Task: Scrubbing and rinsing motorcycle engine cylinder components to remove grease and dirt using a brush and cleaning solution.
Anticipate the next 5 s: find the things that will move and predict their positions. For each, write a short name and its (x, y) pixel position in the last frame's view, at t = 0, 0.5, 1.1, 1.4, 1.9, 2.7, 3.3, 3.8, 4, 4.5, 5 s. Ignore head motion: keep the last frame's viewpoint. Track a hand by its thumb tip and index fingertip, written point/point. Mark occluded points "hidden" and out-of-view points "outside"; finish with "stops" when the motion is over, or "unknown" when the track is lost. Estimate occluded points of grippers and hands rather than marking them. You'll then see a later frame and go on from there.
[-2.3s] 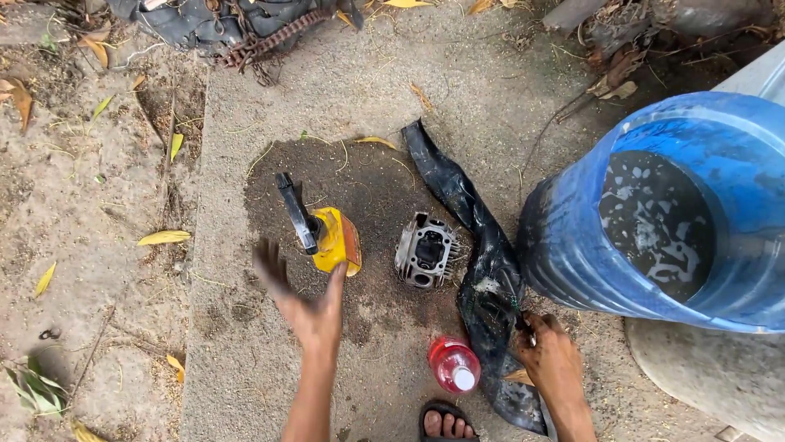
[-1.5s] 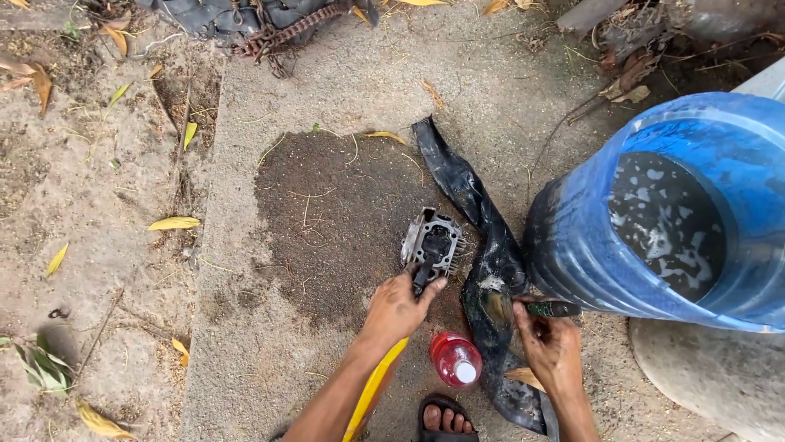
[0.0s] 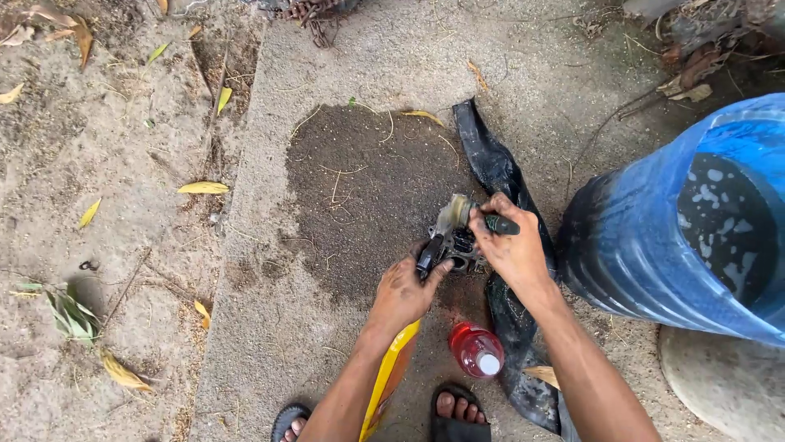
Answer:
yellow spray bottle with black trigger: (400, 344) (411, 324) (416, 334) (423, 342) (407, 368) (405, 379) (401, 372) (393, 372) (389, 375) (398, 370) (383, 368)
paintbrush with dark green handle: (480, 219) (484, 212) (506, 229) (517, 272) (509, 276) (468, 293) (452, 301) (445, 279) (445, 270) (461, 285) (417, 227)
left hand: (455, 271)/(433, 251) (466, 254)/(441, 234) (480, 264)/(458, 245) (483, 279)/(466, 257) (461, 303)/(440, 279) (455, 306)/(435, 283) (443, 297)/(425, 278) (437, 298)/(418, 275) (433, 302)/(415, 280) (429, 297)/(409, 274) (401, 293)/(397, 268)
right hand: (471, 214)/(472, 221) (472, 211)/(474, 210) (490, 248)/(493, 236) (495, 277)/(499, 277) (502, 272)/(501, 274) (473, 325)/(470, 291) (452, 324)/(450, 295) (468, 302)/(449, 287) (459, 299)/(449, 281) (461, 300)/(461, 289) (415, 246)/(412, 231)

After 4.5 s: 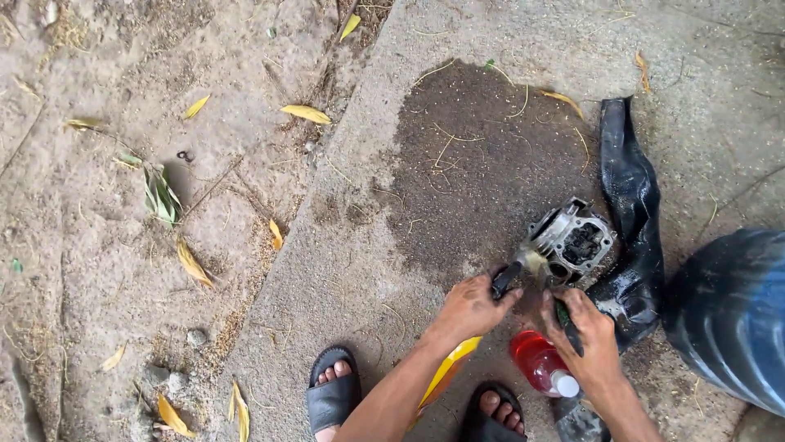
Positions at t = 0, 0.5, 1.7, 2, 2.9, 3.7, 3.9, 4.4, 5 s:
yellow spray bottle with black trigger: (457, 354) (445, 347) (455, 314) (453, 304) (466, 316) (519, 327) (521, 328) (530, 337) (512, 312)
paintbrush with dark green handle: (552, 295) (542, 222) (550, 189) (545, 195) (621, 175) (626, 181) (623, 170) (623, 168) (629, 182)
left hand: (521, 297)/(498, 265) (501, 284)/(493, 255) (500, 250)/(501, 229) (501, 243)/(509, 222) (534, 253)/(533, 224) (606, 273)/(578, 239) (601, 278)/(569, 243) (618, 291)/(575, 252) (601, 268)/(555, 236)
right hand: (547, 310)/(549, 299) (532, 241)/(534, 224) (543, 204)/(543, 206) (552, 200)/(550, 211) (607, 179)/(609, 176) (611, 186)/(616, 192) (603, 185)/(612, 185) (614, 175)/(635, 168) (612, 187)/(618, 187)

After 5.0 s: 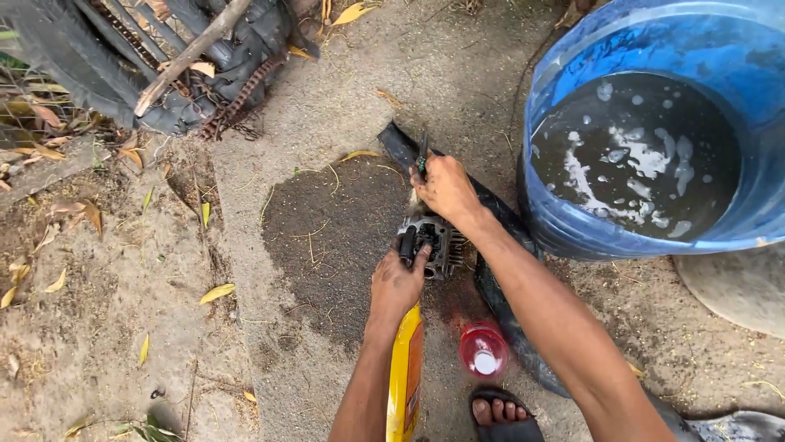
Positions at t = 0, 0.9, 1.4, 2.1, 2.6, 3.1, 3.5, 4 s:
yellow spray bottle with black trigger: (407, 330) (422, 352) (415, 375) (416, 389) (425, 395) (429, 392) (433, 374) (421, 404)
paintbrush with dark green handle: (420, 172) (478, 224) (484, 276) (483, 286) (485, 281) (493, 247) (477, 237) (494, 219)
left hand: (432, 251)/(402, 248) (457, 273)/(426, 262) (453, 303)/(427, 292) (451, 310)/(426, 285) (459, 317)/(441, 297) (477, 284)/(446, 275) (474, 290)/(448, 279) (451, 323)/(432, 300)
right hand: (409, 186)/(421, 178) (474, 219)/(471, 227) (481, 276)/(477, 275) (479, 288)/(475, 284) (472, 279)/(471, 276) (482, 239)/(481, 243) (470, 236)/(473, 235) (497, 218)/(501, 212)

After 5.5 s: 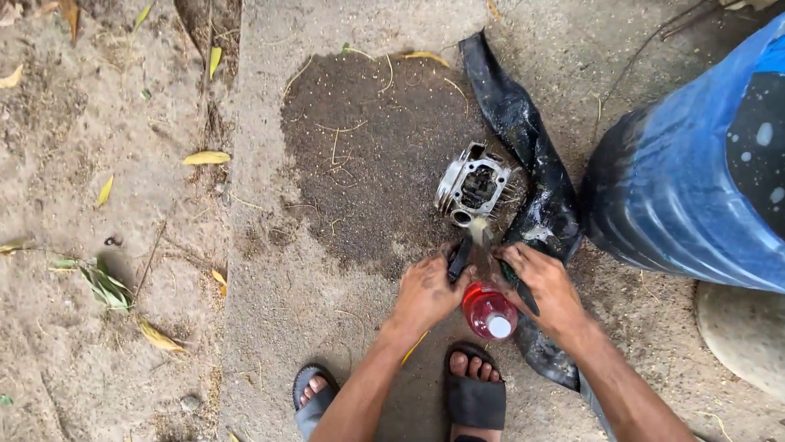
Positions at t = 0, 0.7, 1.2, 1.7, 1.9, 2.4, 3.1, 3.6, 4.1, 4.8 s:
yellow spray bottle with black trigger: (417, 343) (370, 351) (292, 231) (276, 239) stops
paintbrush with dark green handle: (499, 262) (483, 260) (492, 248) (470, 252) (461, 256) (430, 241) (419, 248) (416, 239) (420, 245) (426, 238)
left hand: (469, 274)/(452, 244) (419, 263)/(394, 231) (267, 195)/(201, 176) (474, 298)/(455, 256) (466, 268)/(455, 244) (438, 264)/(436, 248) (422, 252)/(423, 251) (414, 244)/(423, 242) (409, 262)/(427, 251) (436, 247)/(434, 234)
right hand: (500, 292)/(501, 262) (484, 285)/(483, 254) (479, 256)/(481, 248) (461, 269)/(462, 254) (487, 265)/(475, 266) (502, 249)/(505, 225) (461, 226)/(475, 189) (460, 226)/(473, 201) stops

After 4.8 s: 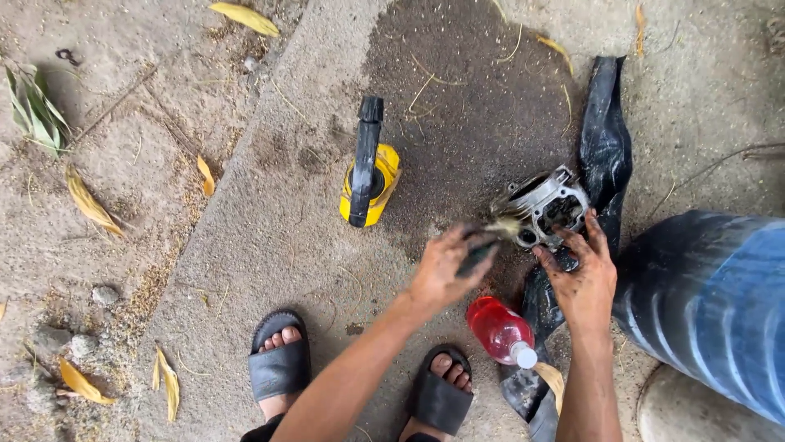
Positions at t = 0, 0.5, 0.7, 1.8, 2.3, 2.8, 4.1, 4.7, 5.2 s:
paintbrush with dark green handle: (486, 242) (514, 235) (485, 242) hidden hidden (478, 217) (515, 227) (553, 216) (521, 203)
finned metal engine cylinder head: (546, 210) (544, 207) (545, 205) hidden (523, 198) (538, 200) (561, 238) (566, 232) (562, 228)
left hand: (492, 255)/(496, 242) (519, 246)/(523, 236) (491, 259)/(492, 250) unknown

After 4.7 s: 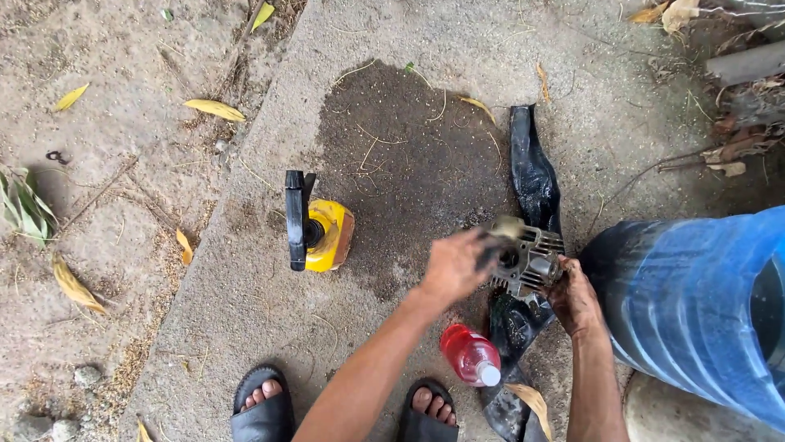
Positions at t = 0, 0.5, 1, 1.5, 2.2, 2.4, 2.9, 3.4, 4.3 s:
paintbrush with dark green handle: (493, 246) (466, 238) (467, 255) (475, 245) (503, 285) (484, 271) (483, 240) (519, 259) (495, 271)
finned metal engine cylinder head: (525, 259) (518, 255) (521, 253) (522, 246) (516, 248) (518, 248) (521, 243) (524, 243) (524, 251)
left hand: (499, 250)/(494, 246) (466, 247)/(469, 236) (466, 272)/(466, 270) (490, 264)/(492, 261) (503, 285)/(506, 278) (489, 281)/(490, 278) (500, 252)/(503, 245) (512, 269)/(513, 261) (476, 293)/(489, 280)
right hand: (563, 263)/(555, 262) (564, 258)/(552, 258) (565, 246)/(552, 247) (564, 240)/(547, 246) (567, 244)/(550, 254) (568, 238)/(549, 248) (572, 238)/(559, 245) (573, 248)/(565, 249) (524, 279)/(552, 238)

